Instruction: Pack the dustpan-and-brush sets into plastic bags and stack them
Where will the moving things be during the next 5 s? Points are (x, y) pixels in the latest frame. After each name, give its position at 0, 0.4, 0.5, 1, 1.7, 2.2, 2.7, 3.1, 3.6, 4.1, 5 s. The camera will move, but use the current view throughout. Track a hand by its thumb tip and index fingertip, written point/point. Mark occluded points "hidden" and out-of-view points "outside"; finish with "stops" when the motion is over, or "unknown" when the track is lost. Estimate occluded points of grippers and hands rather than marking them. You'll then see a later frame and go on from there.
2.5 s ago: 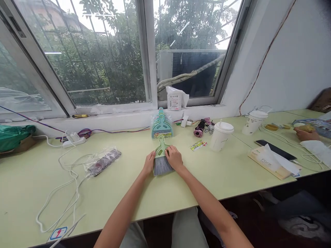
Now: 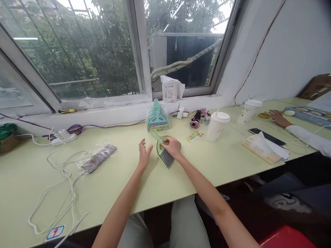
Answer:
light green dustpan: (162, 150) (149, 144) (145, 143) (142, 143) (131, 141) (142, 143) (148, 142) (150, 143) (157, 139) (159, 140) (153, 147)
green brush with gray bristles: (164, 152) (151, 144) (146, 143) (144, 143) (134, 140) (144, 143) (149, 142) (151, 143) (158, 139) (159, 139) (153, 146)
colorful label card: (194, 136) (197, 135) (186, 135) (136, 175) (158, 151) (167, 137) (153, 145) (155, 145) (161, 141) (163, 141) (159, 146)
clear plastic bag: (95, 157) (95, 157) (95, 157) (95, 157) (95, 157) (95, 157) (95, 157) (95, 157) (104, 156) (139, 150) (133, 144)
left hand: (153, 147)/(151, 140) (147, 145)/(145, 141) (144, 144)/(140, 141) (142, 146)/(138, 141) (132, 145)/(127, 140) (142, 146)/(137, 141) (150, 147)/(145, 142) (152, 149)/(148, 142) (127, 151)/(127, 145) (131, 151)/(134, 150) (136, 145)/(138, 143)
right hand: (161, 144)/(162, 144) (183, 136)/(186, 133) (180, 138)/(180, 138) (160, 151)/(156, 150) (158, 153)/(159, 155) (168, 138)/(167, 137) (152, 150)/(152, 143) (156, 146)/(158, 142) (162, 144)/(164, 140) (164, 144)/(166, 141) (161, 148)/(161, 144)

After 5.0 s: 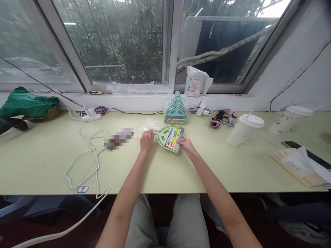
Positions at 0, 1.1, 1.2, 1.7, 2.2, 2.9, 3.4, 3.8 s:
light green dustpan: (168, 138) (173, 130) (174, 128) (173, 129) (176, 127) (173, 129) (165, 131) (166, 134)
green brush with gray bristles: (169, 137) (174, 130) (175, 128) (174, 129) (177, 127) (174, 129) (166, 131) (167, 134)
colorful label card: (174, 138) (177, 134) (178, 132) (178, 132) (180, 130) (176, 134) (166, 136) (167, 139)
clear plastic bag: (150, 132) (168, 127) (170, 126) (169, 126) (176, 126) (175, 131) (166, 133) (167, 136)
left hand: (152, 133)/(154, 132) (167, 136)/(169, 131) (169, 137)/(170, 132) (170, 136)/(172, 132) (178, 142)/(180, 138) (168, 136)/(167, 135) (158, 135)/(159, 133) (162, 139)/(162, 137)
right hand: (176, 140)/(177, 137) (178, 136)/(182, 131) (178, 136)/(185, 130) (180, 134)/(180, 132) (180, 134)/(181, 132) (177, 135)/(178, 134) (179, 138)/(176, 129) (178, 138)/(176, 137)

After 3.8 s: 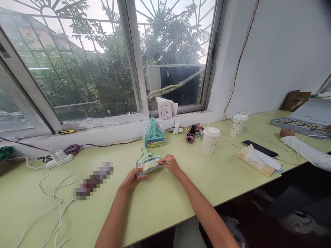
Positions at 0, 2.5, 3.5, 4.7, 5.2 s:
light green dustpan: (148, 161) (154, 135) (153, 138) (155, 141) (155, 141)
green brush with gray bristles: (148, 161) (154, 137) (153, 140) (155, 142) (155, 142)
colorful label card: (149, 166) (155, 144) (153, 146) (155, 148) (155, 148)
clear plastic bag: (148, 163) (154, 136) (153, 139) (155, 141) (155, 141)
left hand: (143, 168)/(144, 165) (150, 144)/(142, 140) (145, 144)/(143, 141) (128, 171)/(127, 161) (129, 170)/(134, 163)
right hand: (160, 162)/(157, 162) (163, 142)/(167, 134) (159, 140)/(163, 132) unknown

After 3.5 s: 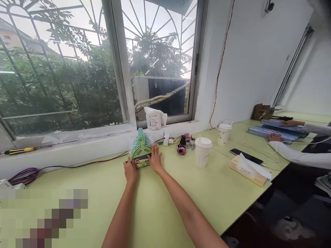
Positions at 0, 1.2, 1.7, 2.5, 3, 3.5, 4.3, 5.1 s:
light green dustpan: (142, 153) (144, 156) (144, 156) (143, 155) (134, 177) (122, 183) (132, 182) (136, 183)
green brush with gray bristles: (142, 155) (144, 157) (144, 157) (144, 157) (134, 177) (122, 182) (133, 181) (137, 182)
colorful label card: (142, 163) (145, 165) (145, 165) (144, 164) (136, 187) (127, 189) (138, 186) (142, 184)
clear plastic bag: (142, 154) (144, 156) (144, 156) (142, 156) (133, 181) (122, 186) (132, 185) outside
left hand: (133, 160)/(130, 157) (108, 200)/(108, 186) (111, 199)/(117, 188) (110, 201)/(119, 194) (115, 189)/(123, 184) (118, 190)/(115, 185) (116, 189)/(120, 191) (108, 185)/(114, 182)

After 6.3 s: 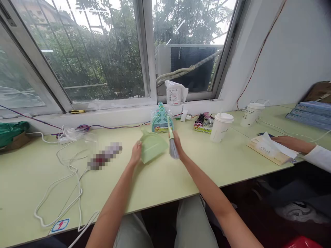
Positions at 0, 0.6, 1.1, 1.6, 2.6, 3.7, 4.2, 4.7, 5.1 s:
light green dustpan: (153, 146) (141, 152) (168, 155) (169, 159) (167, 156) (144, 142) stops
green brush with gray bristles: hidden (178, 145) (188, 142) (195, 145) (170, 156) (146, 142) stops
colorful label card: (203, 127) (203, 127) (203, 127) (203, 127) (203, 127) (204, 129) (187, 137) (162, 134) (153, 142)
left hand: (143, 140)/(146, 141) (130, 148)/(129, 151) (156, 153)/(152, 159) (153, 154)/(153, 145) (153, 153)/(156, 153) (144, 143)/(139, 141) (146, 144)/(143, 141) (147, 142)/(146, 141) (150, 147)/(147, 141)

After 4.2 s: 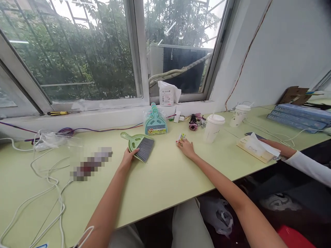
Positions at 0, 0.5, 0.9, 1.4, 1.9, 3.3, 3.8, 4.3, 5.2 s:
light green dustpan: (140, 147) (139, 148) (140, 146) (144, 146) (146, 147) (157, 141) (154, 140) (150, 147) (145, 150)
green brush with gray bristles: (141, 146) (141, 147) (141, 145) (145, 145) (147, 146) (157, 140) (155, 139) (151, 146) (146, 149)
colorful label card: (182, 139) (156, 138) (147, 147) (150, 147) (151, 146) (161, 141) (159, 140) (155, 145) (151, 150)
clear plastic bag: (56, 141) (56, 141) (56, 141) (56, 141) (53, 142) (120, 156) (127, 156) (121, 153) (133, 145)
left hand: (139, 148)/(136, 146) (140, 147)/(139, 145) (143, 152)/(140, 145) (146, 153)/(144, 145) (78, 146)/(79, 139) (110, 147)/(111, 148) (131, 154)/(124, 154) (124, 153)/(126, 150) (135, 152)/(130, 140)
right hand: (179, 144)/(178, 141) (148, 146)/(147, 144) (146, 153)/(141, 148) (152, 148)/(154, 145) (154, 148)/(156, 144) (162, 143)/(165, 140) (161, 142)/(164, 138) (157, 147)/(159, 142) (153, 151)/(154, 147)

